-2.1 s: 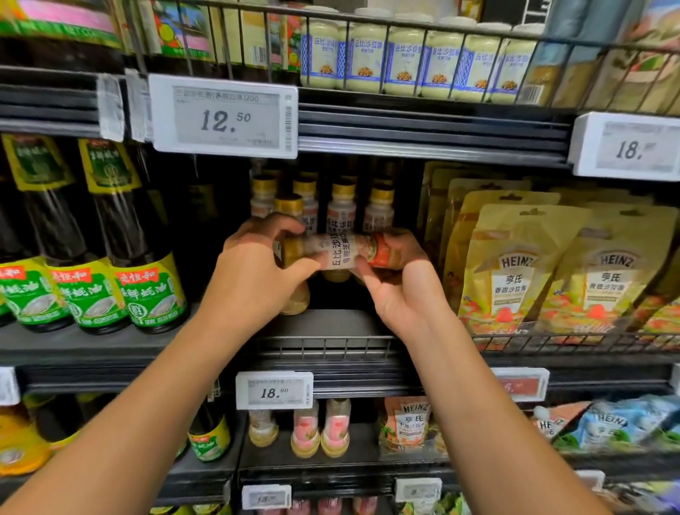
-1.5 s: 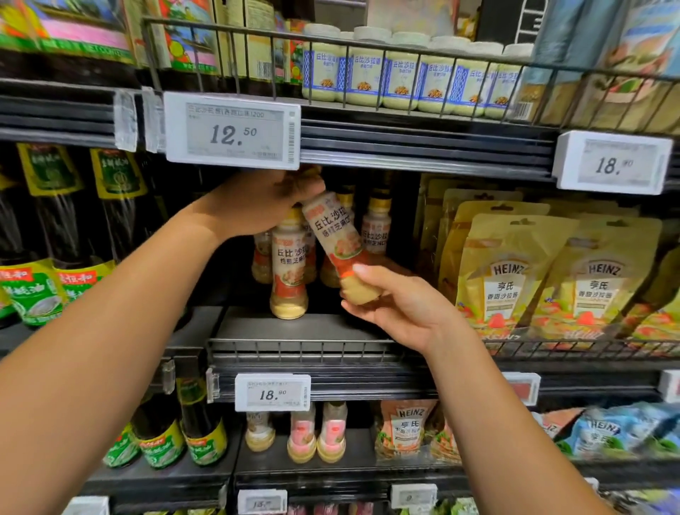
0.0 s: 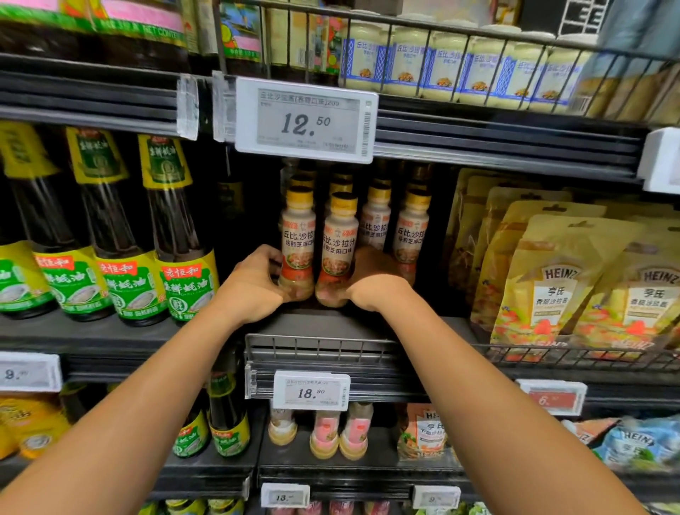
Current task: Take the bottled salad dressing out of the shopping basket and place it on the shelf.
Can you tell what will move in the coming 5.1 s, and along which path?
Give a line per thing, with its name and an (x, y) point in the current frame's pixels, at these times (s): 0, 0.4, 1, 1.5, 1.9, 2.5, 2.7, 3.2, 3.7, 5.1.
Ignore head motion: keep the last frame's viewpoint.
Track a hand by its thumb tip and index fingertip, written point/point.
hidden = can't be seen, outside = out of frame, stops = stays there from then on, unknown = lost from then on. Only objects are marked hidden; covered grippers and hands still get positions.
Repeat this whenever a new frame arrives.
left hand: (307, 296)/(287, 263) (301, 294)/(285, 261) (306, 275)/(302, 255) (470, 353)/(473, 343) outside outside outside outside outside outside
right hand: (318, 297)/(346, 266) (310, 292)/(346, 268) (337, 276)/(342, 279) (496, 369)/(496, 379) outside outside outside outside outside outside

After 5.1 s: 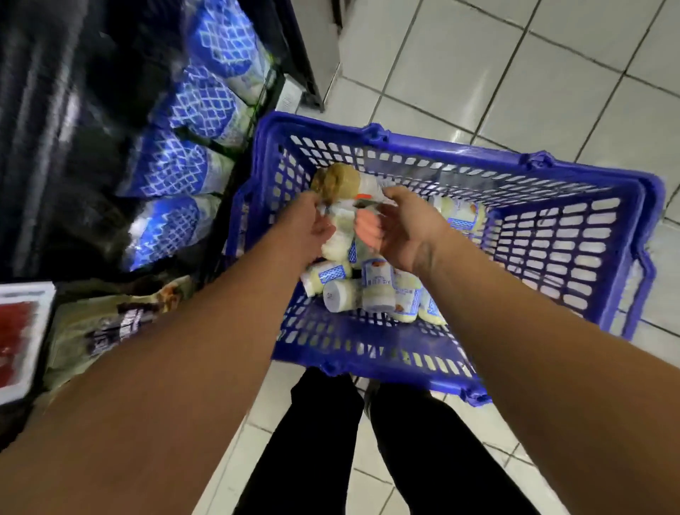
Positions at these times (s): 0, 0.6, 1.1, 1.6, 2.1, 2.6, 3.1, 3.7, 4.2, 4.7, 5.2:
yellow-capped sesame dressing bottle: hidden hidden (356, 228) (410, 230) hidden hidden hidden hidden hidden hidden hidden
yellow-capped sesame dressing bottle: (356, 188) (358, 189) (389, 235) (481, 273) hidden hidden hidden hidden hidden hidden hidden
left hand: (322, 203)/(326, 208) (335, 169)/(346, 184) (359, 241)/(365, 238) (425, 260)/(422, 237) unknown
right hand: (379, 194)/(365, 205) (357, 179)/(349, 185) (381, 248)/(377, 245) (440, 347)/(450, 270) unknown

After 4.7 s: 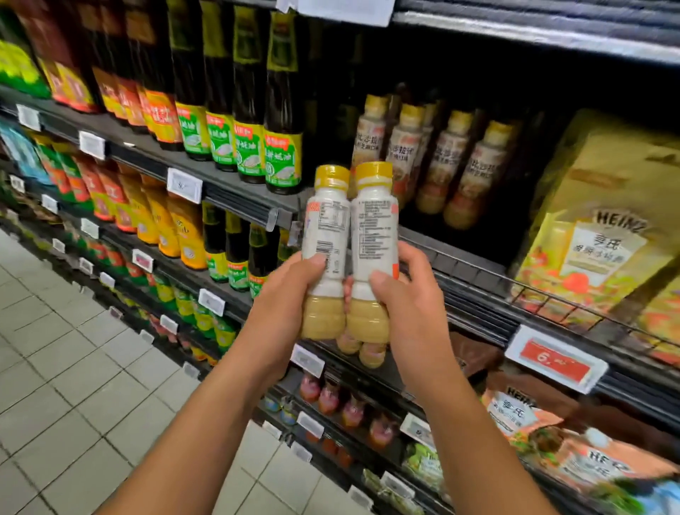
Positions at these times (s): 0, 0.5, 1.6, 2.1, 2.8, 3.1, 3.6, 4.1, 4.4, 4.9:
yellow-capped sesame dressing bottle: (326, 253) (388, 184) (422, 184) (422, 188) (440, 176) (439, 172) (432, 165) (432, 165) hidden hidden
yellow-capped sesame dressing bottle: (373, 252) (428, 188) (458, 193) (466, 203) (476, 192) (475, 189) (469, 177) (469, 177) hidden hidden
left hand: (322, 256)/(346, 248) (377, 192)/(400, 194) (438, 219)/(396, 209) (411, 233)/(390, 205) (413, 204)/(414, 174) (424, 206)/(405, 198) (465, 195)/(459, 187) (508, 308)/(505, 297) (607, 507)/(607, 492) outside
right hand: (371, 279)/(372, 245) (424, 204)/(431, 185) (414, 214)/(455, 213) (433, 241)/(458, 226) (451, 227)/(480, 213) (452, 215)/(485, 215) (485, 228)/(491, 226) (575, 424)/(574, 421) outside unknown

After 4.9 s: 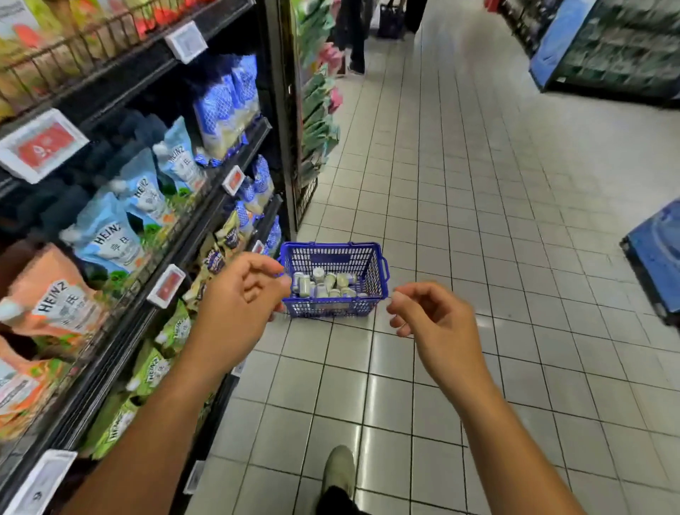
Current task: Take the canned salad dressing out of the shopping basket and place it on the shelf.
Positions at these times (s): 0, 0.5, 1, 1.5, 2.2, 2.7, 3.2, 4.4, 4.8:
white-lidded mayonnaise jar with blue label: hidden hidden hidden hidden (323, 277) (323, 277) (322, 284) (328, 231) (325, 166)
white-lidded mayonnaise jar with blue label: hidden hidden hidden (345, 299) (345, 299) (345, 299) (344, 301) (351, 244) (346, 184)
left hand: (282, 279)/(279, 275) (338, 264)/(337, 260) (328, 225)/(328, 218) (336, 203)/(335, 199) (334, 235)/(331, 233) (329, 285)/(317, 282) (331, 293)/(314, 287) (328, 240)/(328, 238) (327, 174)/(325, 177)
right hand: (392, 297)/(391, 297) (429, 278)/(427, 279) (390, 230)/(390, 228) (379, 204)/(381, 203) (357, 233)/(360, 232) (340, 289)/(350, 284) (331, 299)/(346, 290) (342, 242)/(347, 235) (336, 180)/(340, 178)

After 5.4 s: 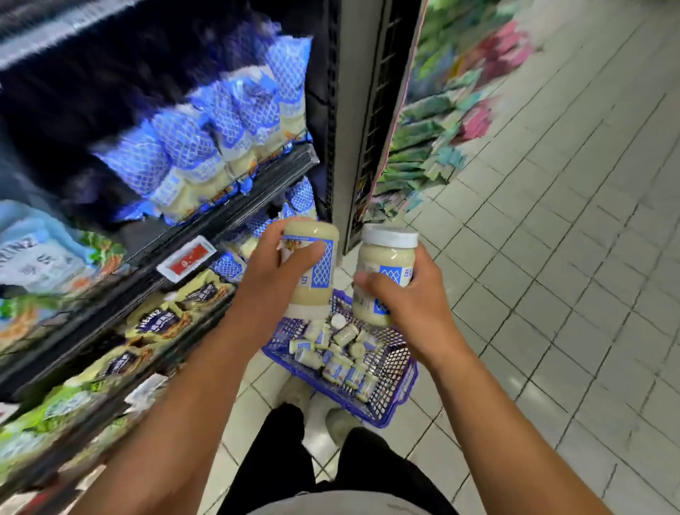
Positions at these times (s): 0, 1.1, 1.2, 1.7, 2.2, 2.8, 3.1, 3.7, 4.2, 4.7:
white-lidded mayonnaise jar with blue label: (384, 275) outside hidden hidden hidden hidden hidden hidden hidden hidden

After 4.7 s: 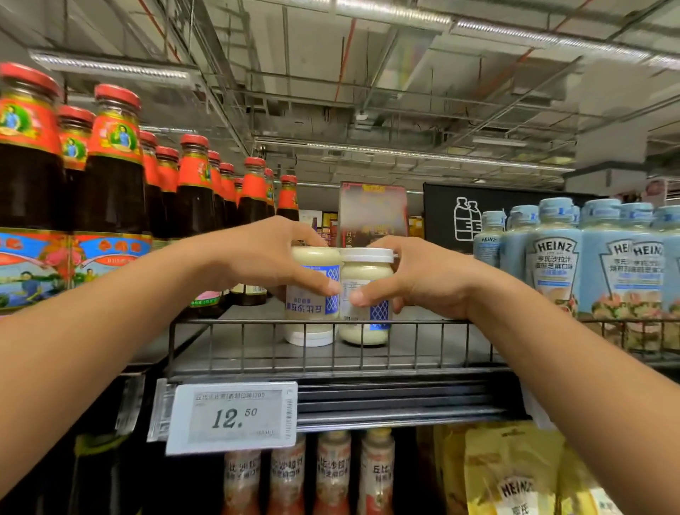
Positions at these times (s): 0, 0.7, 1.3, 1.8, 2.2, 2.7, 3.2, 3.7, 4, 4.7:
white-lidded mayonnaise jar with blue label: (312, 295) (272, 293) (280, 289) (287, 295) (285, 295) (284, 294) (282, 286) (284, 280) stops
white-lidded mayonnaise jar with blue label: (365, 296) (369, 296) (369, 296) (361, 296) (352, 295) (347, 293) (327, 287) (323, 281) (321, 279) (318, 278)
left hand: (345, 291)/(337, 264) (292, 296)/(277, 284) (307, 310)/(279, 304) (307, 313)/(313, 274) (302, 291)/(308, 255) (294, 296)/(303, 249) (287, 291)/(297, 245) (285, 285)/(298, 243) (286, 284)/(297, 245) (286, 280)/(292, 248)
right hand: (350, 306)/(353, 276) (360, 308)/(354, 255) (346, 279)/(349, 263) (347, 277)/(347, 252) (350, 268)/(338, 254) (345, 285)/(339, 251) (327, 293)/(326, 251) (329, 280)/(321, 248) (326, 275)/(321, 248) (325, 269)/(315, 248)

